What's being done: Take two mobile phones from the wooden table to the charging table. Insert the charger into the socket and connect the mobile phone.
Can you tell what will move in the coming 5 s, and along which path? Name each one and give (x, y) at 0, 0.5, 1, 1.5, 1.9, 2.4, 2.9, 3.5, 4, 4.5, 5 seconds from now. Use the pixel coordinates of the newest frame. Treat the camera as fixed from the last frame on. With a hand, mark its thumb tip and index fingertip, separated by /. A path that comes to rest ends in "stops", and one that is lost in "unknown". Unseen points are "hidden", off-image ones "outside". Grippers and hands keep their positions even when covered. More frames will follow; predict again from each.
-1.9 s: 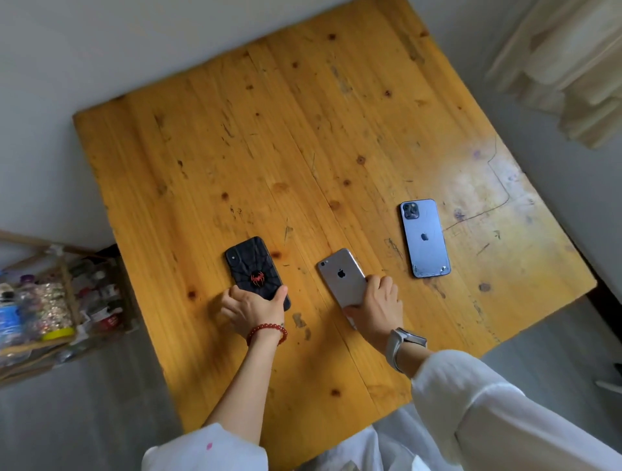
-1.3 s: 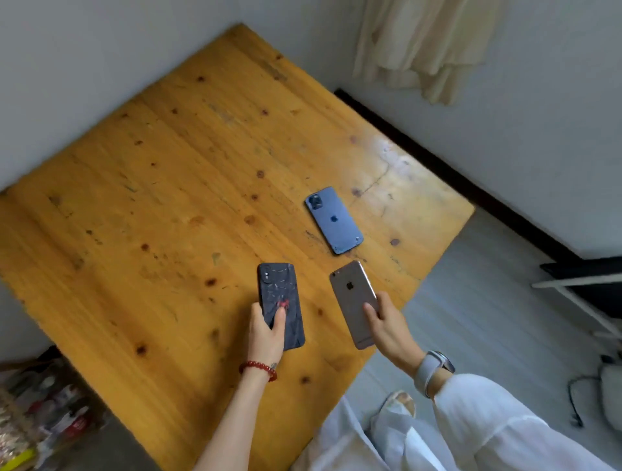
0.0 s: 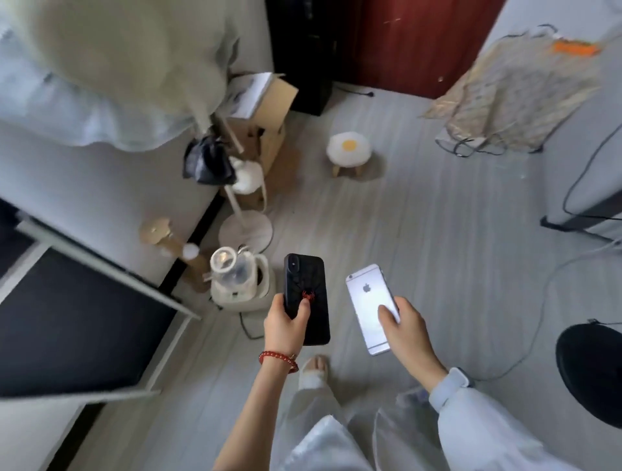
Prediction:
black phone with red spider case: (307, 298) (437, 157) (522, 56) outside (594, 14) (573, 60) stops
silver iPhone: (373, 308) (487, 178) (567, 72) outside outside (605, 51) (598, 51) stops
white charger plug: hidden hidden (566, 39) (566, 39) (566, 39) (566, 39) (566, 39) (571, 31) (573, 26) (590, 37) (591, 36)
white charging cable: hidden hidden hidden hidden hidden (539, 70) (539, 70) (546, 61) (556, 48) (548, 49) (548, 41)
left hand: (305, 297)/(299, 302) (430, 163)/(423, 166) (513, 65)/(508, 66) (560, 0)/(554, 3) (592, 15)/(582, 22) (570, 61)/(564, 65) (568, 58)/(560, 61) (564, 37)/(564, 40) (575, 24)/(581, 23) (567, 27)/(568, 30) (566, 21)/(565, 25)
right hand: (382, 307)/(384, 316) (487, 192)/(487, 195) (563, 89)/(561, 91) (605, 18)/(603, 20) outside (603, 63)/(600, 66) (596, 64)/(595, 64) (585, 42)/(585, 33) (575, 31)/(573, 32) (600, 28)/(600, 31) (598, 32)/(599, 32)

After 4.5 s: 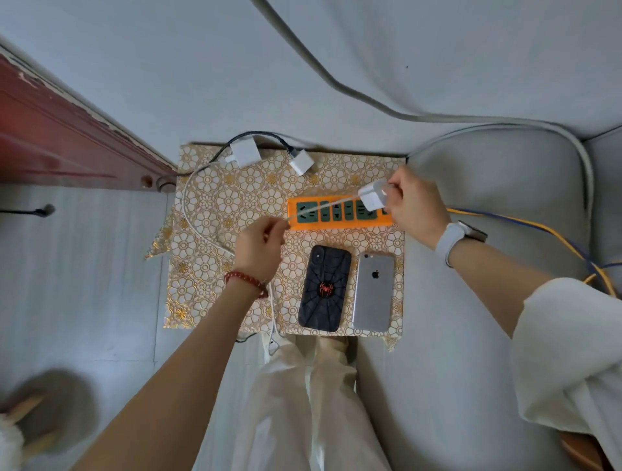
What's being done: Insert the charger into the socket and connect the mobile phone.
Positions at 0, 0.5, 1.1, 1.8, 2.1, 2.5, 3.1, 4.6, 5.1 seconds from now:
white charger plug: (373, 195) (372, 203) (363, 207) stops
white charging cable: (282, 223) (281, 193) (273, 187) (264, 220) (255, 224) (264, 280) (292, 287) (315, 396) (256, 311)
left hand: (282, 220)/(290, 225) (281, 188)/(287, 193) (271, 180)/(280, 184) (268, 213)/(271, 217) (257, 220)/(262, 225) (282, 292)/(284, 285) (242, 271)/(255, 280) (244, 361)/(253, 367) (324, 314)/(327, 302)
right hand: (391, 184)/(393, 188) (388, 191)/(390, 195) (368, 203)/(374, 205) (365, 206)/(365, 201) (363, 210)/(359, 193) (367, 234)/(373, 207) (342, 336)/(336, 346) (417, 284)/(407, 287) (385, 293)/(382, 291)

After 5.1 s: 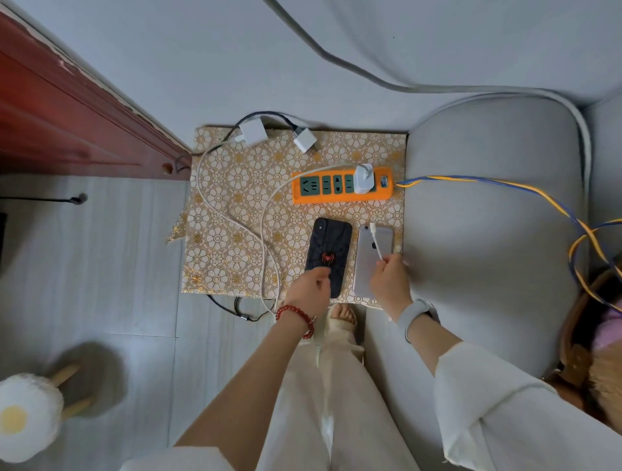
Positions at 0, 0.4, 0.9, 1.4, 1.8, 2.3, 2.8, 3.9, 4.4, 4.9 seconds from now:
silver iPhone: (371, 254) (370, 259) (332, 261) (298, 245) (298, 241) (303, 239) (319, 242) (382, 256) stops
white charger plug: (363, 179) (363, 179) (363, 179) (363, 179) (363, 179) (363, 179) (363, 179) (363, 179) (363, 179) (370, 163)
orange power strip: (342, 185) (342, 185) (342, 185) (342, 185) (342, 185) (342, 185) (342, 185) (342, 185) (342, 185) (344, 169)
white charging cable: (264, 282) (261, 282) (263, 272) (306, 319) (303, 321) (303, 321) (305, 319) (267, 261) (272, 224) (278, 181)
left hand: (324, 278)/(328, 269) (354, 282)/(363, 269) (320, 262)/(327, 260) (288, 249)/(294, 246) (288, 245)/(293, 241) (293, 243)/(301, 240) (308, 246)/(314, 244) (378, 265)/(366, 247) (310, 209)/(292, 191) (287, 171)/(292, 179)
right hand: (382, 261)/(381, 260) (391, 259)/(384, 258) (401, 260)/(390, 277) (344, 288)/(335, 300) (336, 288)/(326, 311) (333, 285)/(327, 311) (332, 296)/(337, 326) (416, 283)/(411, 270) (385, 215)/(387, 188) (373, 171)/(366, 151)

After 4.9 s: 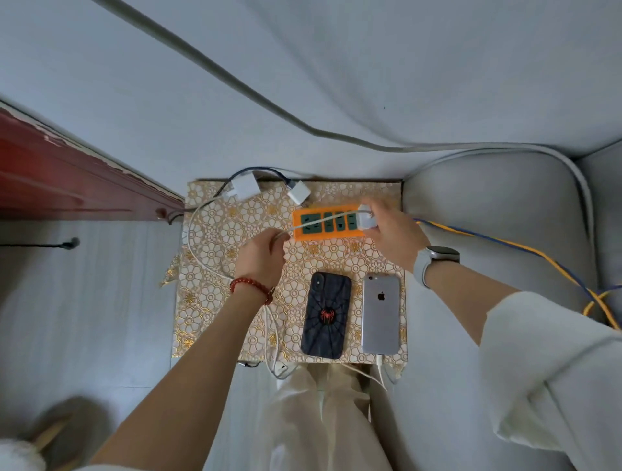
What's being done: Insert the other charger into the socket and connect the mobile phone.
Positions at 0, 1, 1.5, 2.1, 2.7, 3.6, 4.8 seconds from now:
white charger plug: (366, 218) (368, 202) stops
white charger plug: (245, 185) (245, 187) (294, 235) (347, 189) (352, 205) (351, 199) (343, 202)
orange power strip: (340, 222) (344, 208) stops
white charging cable: (272, 243) (303, 287) (341, 333) stops
white charging cable: (214, 272) (233, 284) (257, 280) (262, 276) (253, 288) (259, 280) (257, 278)
left hand: (281, 231)/(287, 237) (213, 214)/(204, 205) (264, 220)/(273, 218) (275, 226)/(282, 228) (270, 210)/(271, 205) (276, 196)/(279, 193) (268, 197)/(271, 194)
right hand: (370, 226)/(362, 205) (354, 249)/(354, 252) (308, 252)/(305, 205) (330, 210)/(341, 175) (340, 222)/(348, 192) (344, 214)/(350, 185) (342, 213)/(344, 186)

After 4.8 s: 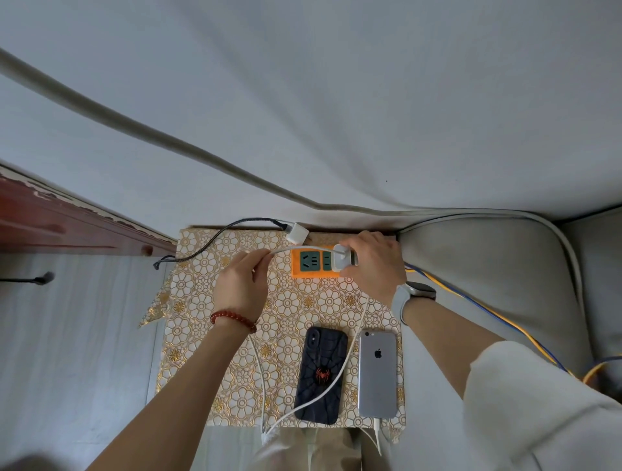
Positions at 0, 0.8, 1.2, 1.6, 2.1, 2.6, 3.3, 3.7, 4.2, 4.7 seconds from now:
white charging cable: (252, 340) (273, 354) (288, 362) (299, 401) outside (251, 463) outside (272, 467) outside (301, 448)
left hand: (267, 255)/(269, 250) (262, 327)/(269, 328) (254, 311)/(265, 308) (289, 453)/(304, 464) (162, 453)/(151, 431) outside/(149, 448) outside/(257, 468) outside outside outside
right hand: (340, 269)/(341, 240) (356, 364)/(346, 342) (288, 422)/(281, 424) (337, 364)/(318, 367) outside outside outside outside outside (386, 469)/outside

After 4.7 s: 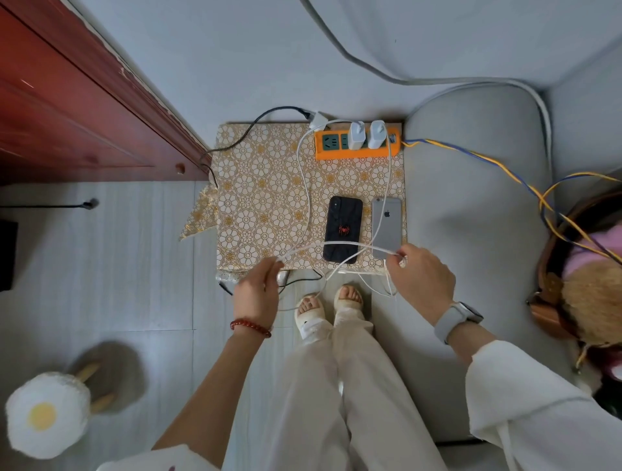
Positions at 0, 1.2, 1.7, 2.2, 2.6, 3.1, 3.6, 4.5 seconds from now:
black phone with red spider case: (342, 229) (342, 229) (343, 229) (338, 228) (315, 199) (311, 199) (309, 201) (312, 214)
white charging cable: (335, 243) (355, 297) (351, 275) (359, 270) (350, 270) (343, 246) (342, 247) (337, 253)
left hand: (274, 263)/(280, 264) (318, 246)/(319, 234) (335, 244)/(327, 231) (329, 238)/(332, 229) (311, 212)/(316, 203) (308, 211)/(311, 203) (307, 214)/(310, 205) (311, 228)/(312, 221)
right hand: (394, 253)/(397, 261) (380, 235)/(378, 246) (371, 236)/(361, 238) (387, 222)/(374, 225) (363, 230)/(359, 241) (346, 231)/(345, 239) (342, 232)/(347, 243) (340, 239)/(346, 249)

